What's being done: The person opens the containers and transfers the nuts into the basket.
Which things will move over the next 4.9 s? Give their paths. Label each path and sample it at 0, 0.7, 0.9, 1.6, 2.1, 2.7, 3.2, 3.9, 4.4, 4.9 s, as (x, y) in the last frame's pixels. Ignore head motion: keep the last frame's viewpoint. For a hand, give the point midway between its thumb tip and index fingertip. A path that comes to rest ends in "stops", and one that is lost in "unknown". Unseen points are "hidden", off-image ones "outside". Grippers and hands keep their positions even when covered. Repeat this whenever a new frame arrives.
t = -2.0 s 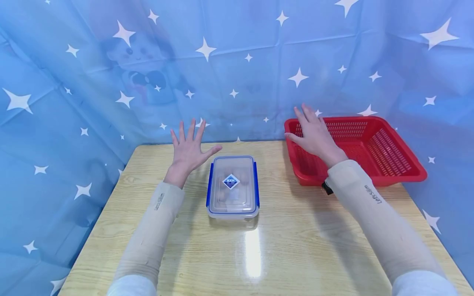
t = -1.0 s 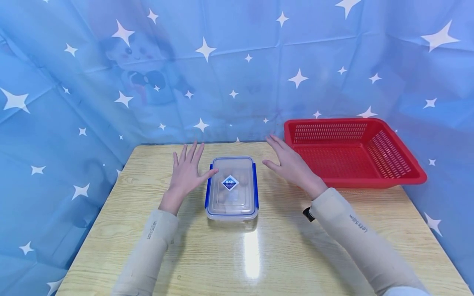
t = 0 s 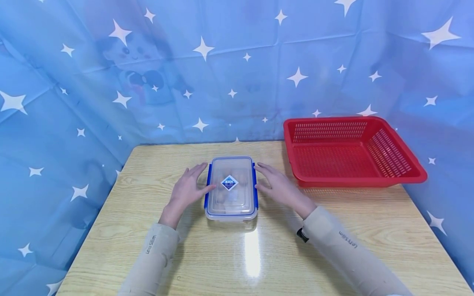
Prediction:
clear plastic container with blue latches: (232, 196) (233, 192) (234, 188) stops
right hand: (261, 175) (260, 174) (262, 172) (262, 172) (263, 171) (265, 173) (257, 180) (256, 188) unknown

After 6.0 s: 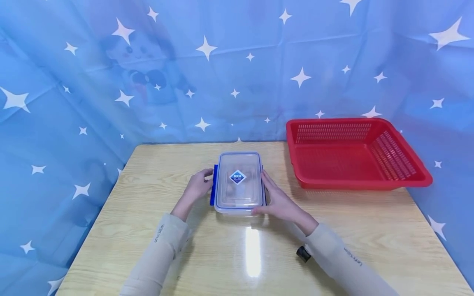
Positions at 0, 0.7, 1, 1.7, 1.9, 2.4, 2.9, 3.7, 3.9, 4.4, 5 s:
clear plastic lid with blue seal: (240, 181) (240, 181) (240, 181) (240, 180) (240, 180) (240, 178) (241, 174) (241, 166) (240, 163) (240, 154) (239, 150)
left hand: (218, 175) (223, 177) (223, 180) (224, 179) (224, 179) (224, 175) (225, 171) (222, 163) (223, 161) (222, 155) (219, 152)
right hand: (261, 190) (268, 179) (267, 180) (267, 179) (268, 179) (268, 177) (270, 172) (270, 164) (271, 162) (272, 153) (271, 153)

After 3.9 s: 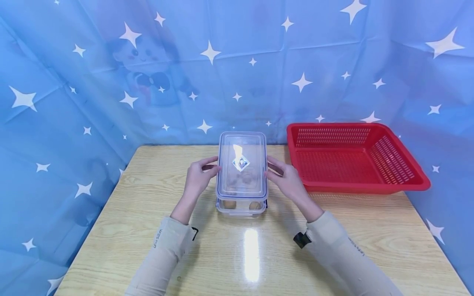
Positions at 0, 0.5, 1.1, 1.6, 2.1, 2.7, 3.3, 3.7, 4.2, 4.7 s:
clear plastic lid with blue seal: (242, 164) (242, 156) (241, 151) (241, 149) (239, 148) (238, 148) (238, 153) stops
left hand: (225, 162) (224, 156) (222, 153) (220, 153) (218, 151) (216, 152) (214, 153) (214, 156) stops
right hand: (272, 164) (273, 155) (273, 155) (273, 152) (274, 151) (275, 153) (275, 155) (274, 156) (273, 159) (271, 161)

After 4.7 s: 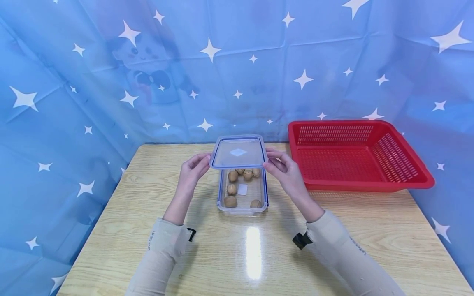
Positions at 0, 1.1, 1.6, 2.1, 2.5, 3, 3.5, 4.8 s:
clear plastic lid with blue seal: (238, 152) (229, 155) (220, 160) (211, 166) (204, 169) (194, 175) (188, 179) (184, 192)
left hand: (216, 156) (207, 160) (198, 165) (189, 170) (182, 173) (173, 177) (167, 183) (164, 194)
right hand: (272, 159) (261, 166) (252, 173) (241, 179) (234, 184) (221, 190) (212, 196) (203, 207)

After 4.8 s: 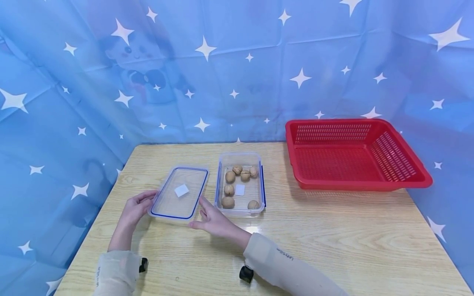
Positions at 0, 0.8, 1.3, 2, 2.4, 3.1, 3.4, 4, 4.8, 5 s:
left hand: (160, 195) (163, 198) (162, 193) (165, 184) (175, 181) (200, 181) (206, 183) (222, 191) (227, 194) (227, 194)
right hand: (200, 209) (201, 210) (198, 209) (206, 197) (219, 188) (230, 190) (230, 195) (230, 200) (231, 204) (231, 205)

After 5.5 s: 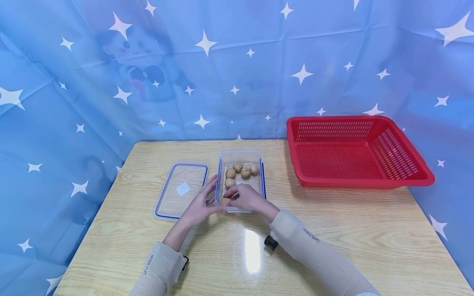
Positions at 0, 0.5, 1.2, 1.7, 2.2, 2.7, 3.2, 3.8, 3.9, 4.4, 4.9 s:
walnut: (226, 201) (226, 197) (238, 176) (252, 165) (266, 159) (280, 154) (291, 152) (308, 150) (310, 151) (310, 159) (307, 166)
right hand: (231, 202) (230, 196) (244, 173) (259, 162) (272, 157) (288, 152) (299, 149) (316, 147) (318, 148) (319, 157) (314, 164)

